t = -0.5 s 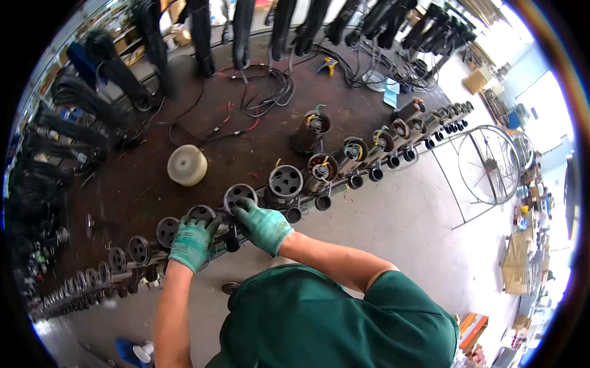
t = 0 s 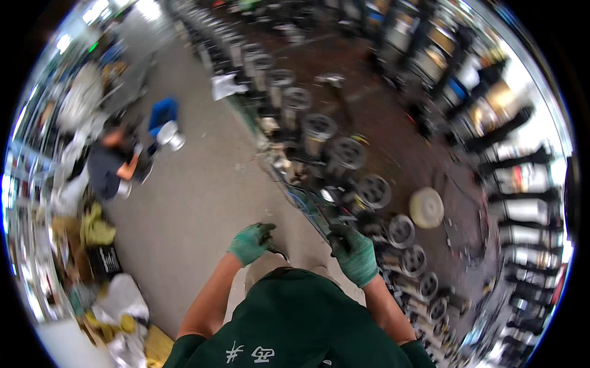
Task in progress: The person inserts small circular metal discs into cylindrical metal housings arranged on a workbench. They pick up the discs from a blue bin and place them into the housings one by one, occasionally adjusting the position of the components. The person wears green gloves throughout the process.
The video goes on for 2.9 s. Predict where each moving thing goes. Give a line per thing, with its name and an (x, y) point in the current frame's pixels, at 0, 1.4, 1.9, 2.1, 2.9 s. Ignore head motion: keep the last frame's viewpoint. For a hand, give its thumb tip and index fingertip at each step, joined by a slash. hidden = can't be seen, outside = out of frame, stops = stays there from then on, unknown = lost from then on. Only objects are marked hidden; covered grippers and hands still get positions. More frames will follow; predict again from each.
left hand: (271, 241)/(275, 230) (185, 201)/(187, 203) (145, 153)/(147, 157) (152, 151)/(154, 157) (162, 150)/(167, 156)
right hand: (336, 242)/(334, 231) (176, 89)/(176, 89) (162, 106)/(161, 107) (164, 118)/(162, 121) (165, 130)/(165, 130)

